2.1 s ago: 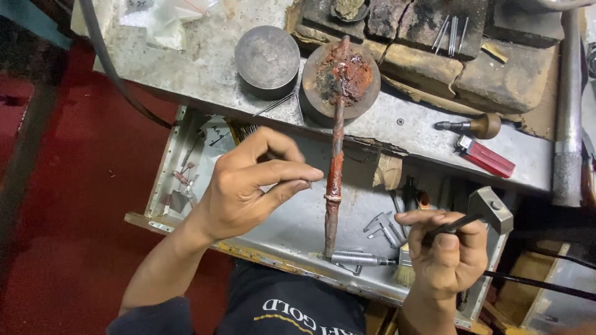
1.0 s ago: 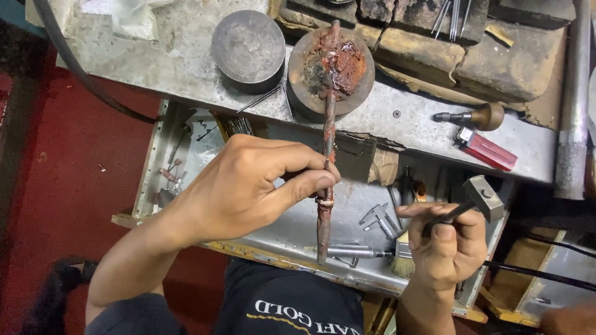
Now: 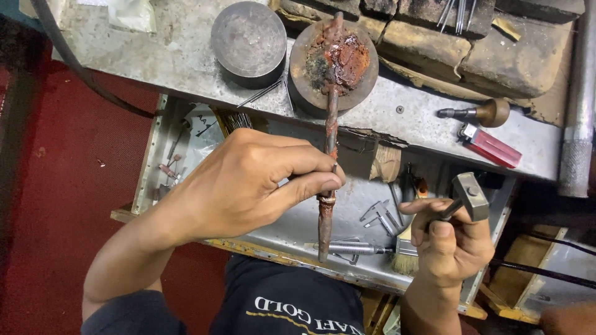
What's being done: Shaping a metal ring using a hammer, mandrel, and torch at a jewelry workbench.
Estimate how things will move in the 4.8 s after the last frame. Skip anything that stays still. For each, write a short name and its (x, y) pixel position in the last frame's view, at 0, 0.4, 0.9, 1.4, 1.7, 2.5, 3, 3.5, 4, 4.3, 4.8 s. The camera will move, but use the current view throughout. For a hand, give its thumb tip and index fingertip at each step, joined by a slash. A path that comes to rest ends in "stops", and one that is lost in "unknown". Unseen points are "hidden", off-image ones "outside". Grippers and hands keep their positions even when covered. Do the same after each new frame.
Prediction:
small steel hammer: (455, 206) (451, 205) (440, 199) (454, 104) (433, 158) (426, 213) (423, 231) (417, 234) (498, 225) (490, 217) (473, 206)
thin metal punch: (333, 172) (334, 172) (344, 181) (337, 166) (336, 174) (341, 196) (343, 206) (341, 210) (320, 176) (323, 172) (322, 171)
left hand: (336, 185)/(338, 175) (335, 187)/(338, 179) (344, 195)/(339, 191) (344, 176)/(336, 185) (343, 184)/(337, 177) (345, 208)/(333, 198) (346, 198)/(324, 203) (341, 194)/(317, 210) (326, 189)/(326, 176) (329, 182)/(328, 178) (326, 179)/(323, 184)
right hand: (441, 220)/(436, 207) (441, 219)/(441, 208) (439, 215)/(447, 195) (493, 122)/(479, 112) (469, 173)/(452, 150) (449, 234)/(450, 200) (446, 256)/(450, 217) (439, 254)/(443, 226) (524, 254)/(504, 251) (515, 238)/(494, 225) (493, 227)/(487, 210)

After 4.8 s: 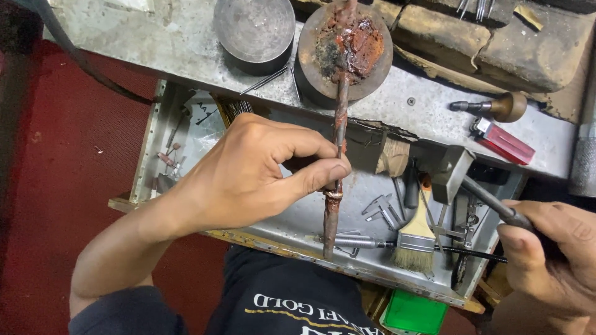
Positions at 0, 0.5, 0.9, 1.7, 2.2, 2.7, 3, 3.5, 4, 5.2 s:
small steel hammer: (490, 200) (461, 147) (447, 152) (524, 190) (570, 213) (553, 199) (531, 196) (489, 248) (511, 240) (421, 281)
thin metal punch: (338, 160) (346, 161) (350, 164) (333, 211) (320, 170) (323, 168) (325, 167) (332, 191) (344, 205) (348, 234)
left hand: (343, 169)/(339, 174) (354, 173)/(342, 175) (354, 176)/(344, 172) (345, 219)/(343, 207) (325, 186)/(332, 174) (328, 178)/(334, 170) (331, 184)/(335, 172) (343, 203)/(335, 189) (349, 200)/(341, 193) (341, 207)/(335, 208)
right hand: (511, 223)/(504, 205) (499, 167)/(495, 154) (478, 174)/(468, 155) unknown

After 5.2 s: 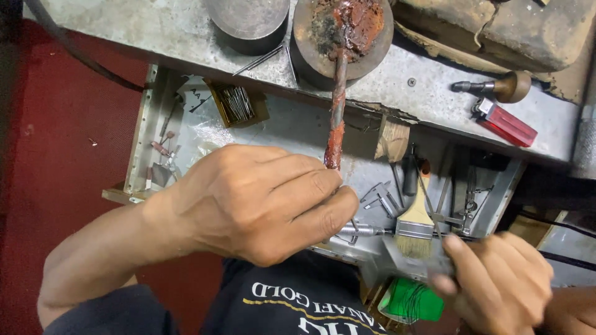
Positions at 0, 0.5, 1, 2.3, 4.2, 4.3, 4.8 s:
small steel hammer: (424, 270) (417, 249) (559, 272) (470, 154) outside (591, 206) (578, 201)
thin metal punch: (352, 223) (356, 219) (337, 154) (343, 157) (295, 202) (280, 183) (301, 154)
left hand: (345, 195)/(338, 197) (345, 188)/(334, 198) (341, 169)/(343, 158) (348, 169)/(343, 158) (302, 211)/(309, 194) (290, 196)/(298, 179) (306, 167)/(316, 164)
right hand: (438, 279)/(451, 241) (436, 265)/(446, 234) (574, 284)/(556, 249) (505, 180)/(507, 161) (591, 216)/(570, 245) outside/(560, 220) (584, 231)/(556, 207)

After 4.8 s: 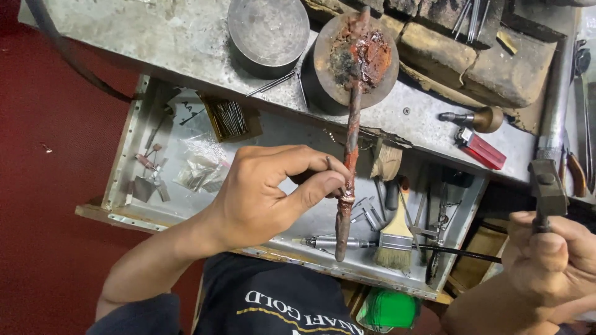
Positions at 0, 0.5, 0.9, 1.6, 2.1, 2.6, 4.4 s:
small steel hammer: (544, 210) (538, 207) (534, 202) (532, 203) (525, 200) (522, 204) hidden
thin metal punch: (331, 167) (330, 165) (316, 230) (333, 170) (337, 172) (347, 185) (343, 169)
left hand: (338, 179)/(342, 177) (337, 176)/(344, 176) (319, 225)/(331, 215) (338, 183)/(346, 174) (342, 184)/(349, 175) (353, 200)/(355, 185) (349, 183)/(352, 179)
right hand: (551, 235)/(525, 216) (552, 226)/(528, 210) (540, 226)/(517, 208) (538, 228)/(516, 209) (533, 224)/(512, 209) (533, 225)/(513, 211) unknown

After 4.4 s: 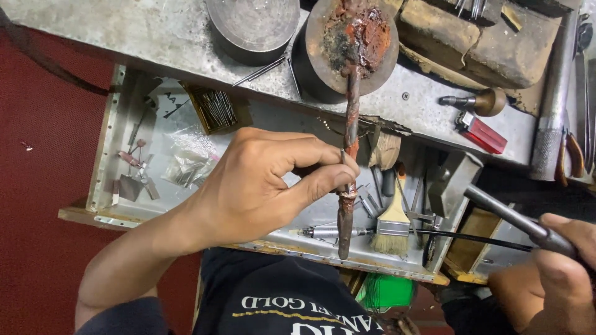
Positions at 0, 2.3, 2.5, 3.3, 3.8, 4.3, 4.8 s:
small steel hammer: hidden (507, 206) (502, 193) (468, 126) (471, 189) (486, 225) (517, 189)
thin metal punch: (343, 162) (348, 163) (349, 164) (353, 160) (358, 173) (364, 190) (358, 159)
left hand: (350, 177)/(352, 171) (354, 176)/(348, 174) (357, 178)/(349, 176) (361, 176)/(352, 164) (363, 189)/(346, 179) (363, 191)/(357, 187) (368, 173)/(358, 175)

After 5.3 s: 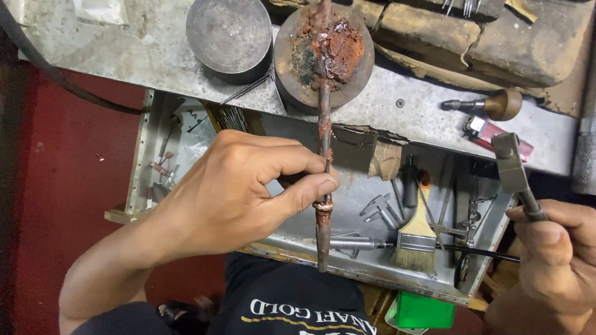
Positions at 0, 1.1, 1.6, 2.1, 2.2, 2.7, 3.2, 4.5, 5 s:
small steel hammer: (524, 193) (493, 194) (475, 289) (498, 245) (454, 233) (416, 214) (431, 220) outside (412, 327)
thin metal punch: (327, 170) (336, 197) (345, 214) (280, 227) (277, 238) (256, 220) (259, 234) hidden hidden
left hand: (332, 183)/(331, 180) (339, 206)/(327, 200) (331, 194)/(331, 208) (294, 227)/(301, 212) (291, 238)/(298, 224) (274, 223)/(277, 202) (284, 225)/(278, 211) (295, 228)/(300, 221) (295, 223)/(301, 222)
right hand: (547, 218)/(520, 210) (529, 229)/(506, 215) (490, 287)/(484, 249) (495, 249)/(511, 261) (471, 248)/(470, 237) (423, 227)/(430, 225) (438, 236)/(448, 234) outside/(464, 312) (423, 329)/(449, 284)

